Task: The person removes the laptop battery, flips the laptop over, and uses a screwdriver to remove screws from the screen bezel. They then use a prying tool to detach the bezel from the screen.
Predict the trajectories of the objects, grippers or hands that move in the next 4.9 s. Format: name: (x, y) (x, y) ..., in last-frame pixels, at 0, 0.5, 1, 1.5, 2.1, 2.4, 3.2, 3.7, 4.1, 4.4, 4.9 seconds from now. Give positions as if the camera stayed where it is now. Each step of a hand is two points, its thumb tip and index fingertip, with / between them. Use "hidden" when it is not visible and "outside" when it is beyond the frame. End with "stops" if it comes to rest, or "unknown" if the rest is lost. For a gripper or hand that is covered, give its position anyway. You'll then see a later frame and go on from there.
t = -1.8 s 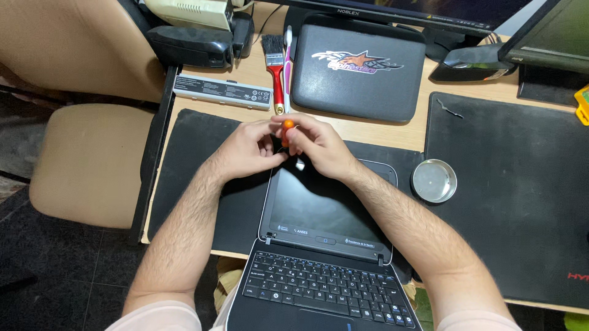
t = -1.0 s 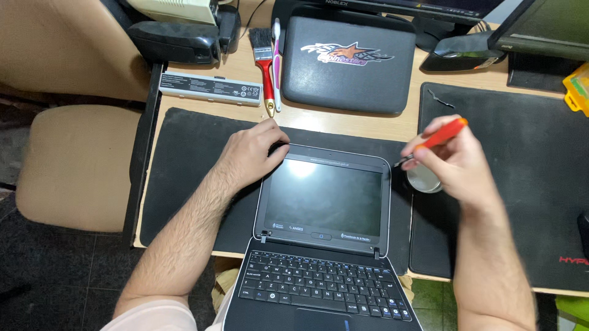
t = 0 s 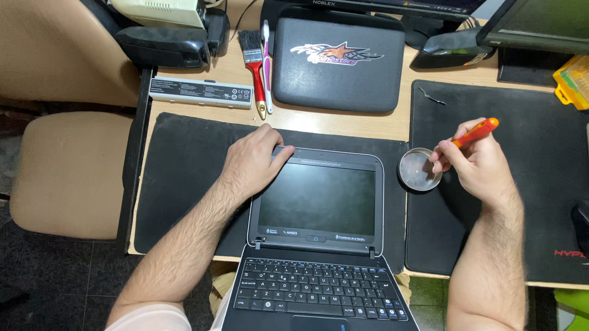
orange-red screwdriver: (466, 140) (457, 146) (425, 173) (414, 191) (403, 234) (396, 243) (397, 250) (399, 250) (397, 249) (399, 250) (402, 252)
left hand: (292, 148)/(278, 148) (294, 149)/(279, 145) (295, 159)/(279, 144) (298, 160)/(288, 146) (312, 189)/(306, 190) (313, 194)/(306, 195) (317, 206)/(309, 205) stops
right hand: (444, 143)/(460, 142) (432, 154)/(450, 141) (421, 175)/(434, 157) (404, 194)/(418, 166) (391, 239)/(420, 220) (383, 246)/(410, 227) (408, 261)/(402, 238) (405, 264)/(400, 255) (413, 250)/(392, 252) (416, 250)/(395, 250) (408, 271)/(404, 249)

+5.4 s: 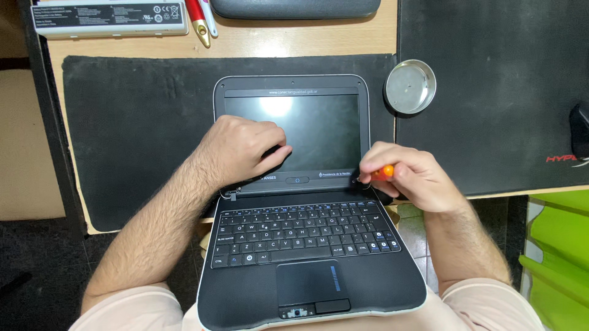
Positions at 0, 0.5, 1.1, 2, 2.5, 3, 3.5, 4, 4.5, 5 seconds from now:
orange-red screwdriver: (378, 174) (383, 166) (386, 165) (466, 68) (357, 106) (246, 164) (252, 169) (247, 179) (223, 196) (225, 192)
left hand: (286, 146)/(277, 146) (285, 146)/(276, 147) (285, 147)/(276, 148) (282, 137)/(269, 142) (273, 123)/(267, 129) (232, 163)/(227, 169) (234, 180)/(238, 180) (234, 180)/(236, 181) (240, 195)/(222, 196) (245, 201)/(222, 195)
right hand: (396, 167)/(364, 169) (372, 175)/(361, 155) (373, 166)/(370, 164) (443, 64)/(462, 67) (332, 129)/(356, 86) (242, 177)/(238, 156) (249, 178)/(245, 160) (240, 191)/(233, 177) (224, 198)/(206, 198) (230, 187)/(207, 189)

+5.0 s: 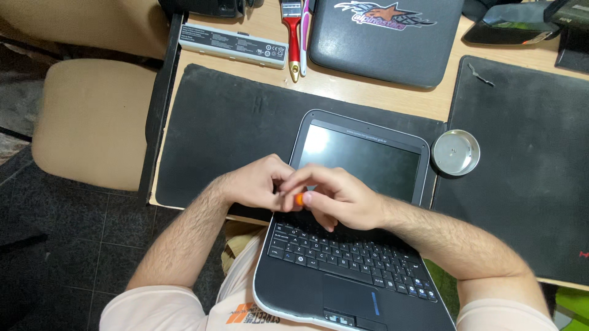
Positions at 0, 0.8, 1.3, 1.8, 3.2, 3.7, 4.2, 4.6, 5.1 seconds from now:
orange-red screwdriver: (297, 199) (297, 200) (303, 199) (297, 199) (485, 138) (520, 133) (490, 139) (497, 136) (535, 137)
small round metal dish: (456, 153) (456, 153) (456, 153) (456, 153) (456, 153) (456, 153) (461, 153) (475, 150) (494, 146)
left hand: (304, 213)/(285, 202) (310, 210)/(295, 196) (297, 208)/(296, 197) (301, 208)/(298, 193) (310, 169)/(299, 173) (378, 149)/(372, 141) (387, 142)/(390, 117) (385, 145)/(379, 122) (382, 133)/(374, 122)
right hand: (303, 195)/(282, 191) (298, 199)/(286, 203) (300, 213)/(292, 196) (300, 193)/(284, 197) (449, 153)/(478, 134) (490, 136)/(514, 133) (442, 177)/(467, 119) (457, 170)/(476, 126) (522, 146)/(512, 145)

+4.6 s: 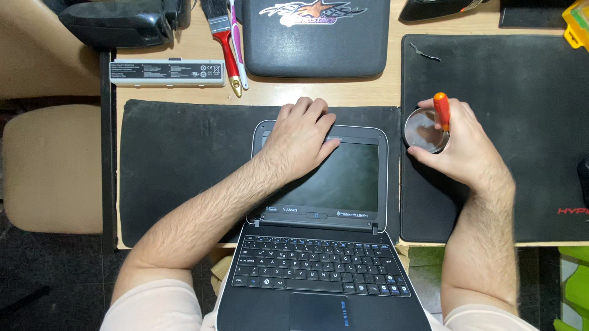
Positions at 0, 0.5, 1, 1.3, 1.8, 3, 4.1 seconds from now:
orange-red screwdriver: (443, 112) (472, 109) (419, 124) (408, 124) (404, 116) (387, 110) (386, 115)
left hand: (339, 144)/(328, 123) (333, 133)/(324, 123) (321, 123)/(327, 119) (320, 124)/(329, 121) (320, 131)/(328, 127) (321, 135)/(326, 129) (348, 129)/(335, 131)
right hand: (414, 153)/(420, 107) (461, 121)/(455, 120) (401, 126)/(406, 121) (396, 125)/(397, 120) (386, 120)/(394, 109) (373, 120)/(396, 88) (371, 122)/(395, 90)

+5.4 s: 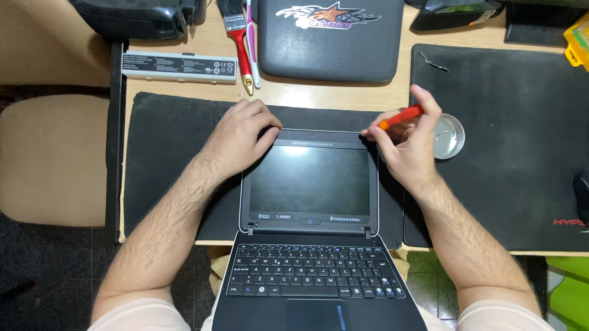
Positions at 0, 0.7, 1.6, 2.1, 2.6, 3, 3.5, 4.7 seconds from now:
orange-red screwdriver: (394, 120) (365, 107) (365, 109) (358, 117) (359, 102) (313, 98) (309, 99) (264, 98)
left hand: (276, 130)/(277, 128) (267, 128)/(268, 128) (274, 133)/(277, 131) (275, 132)/(276, 131) (266, 129)/(274, 129) (264, 130)/(269, 130) (263, 130)/(268, 130) (241, 144)/(246, 144)
right hand: (373, 127)/(416, 87) (347, 122)/(373, 74) (348, 124)/(368, 80) (347, 130)/(358, 101) (342, 119)/(359, 70) (299, 119)/(307, 73) (295, 121)/(304, 76) (257, 119)/(254, 70)

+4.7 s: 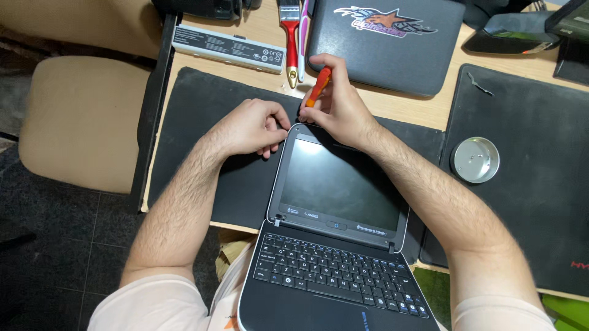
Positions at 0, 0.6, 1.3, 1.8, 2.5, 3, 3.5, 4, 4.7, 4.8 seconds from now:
orange-red screwdriver: (315, 93) (305, 112) (318, 89) (349, 102) (352, 102) (371, 107) (378, 104) (446, 123) (457, 178) (458, 178)
left hand: (281, 135)/(287, 135) (288, 137)/(293, 133) (289, 133)/(295, 133) (299, 130)/(307, 126) (309, 131)/(312, 126) (321, 138)/(324, 128) (330, 138)/(322, 128) (350, 143)/(326, 124) (419, 168)/(389, 141) (424, 173)/(399, 143)
right hand: (302, 113)/(311, 64) (304, 124)/(298, 94) (308, 110)/(311, 55) (330, 122)/(349, 78) (335, 118)/(356, 73) (349, 125)/(374, 81) (357, 118)/(386, 69) (436, 134)/(437, 113) (441, 179)/(459, 169) (445, 179)/(461, 169)

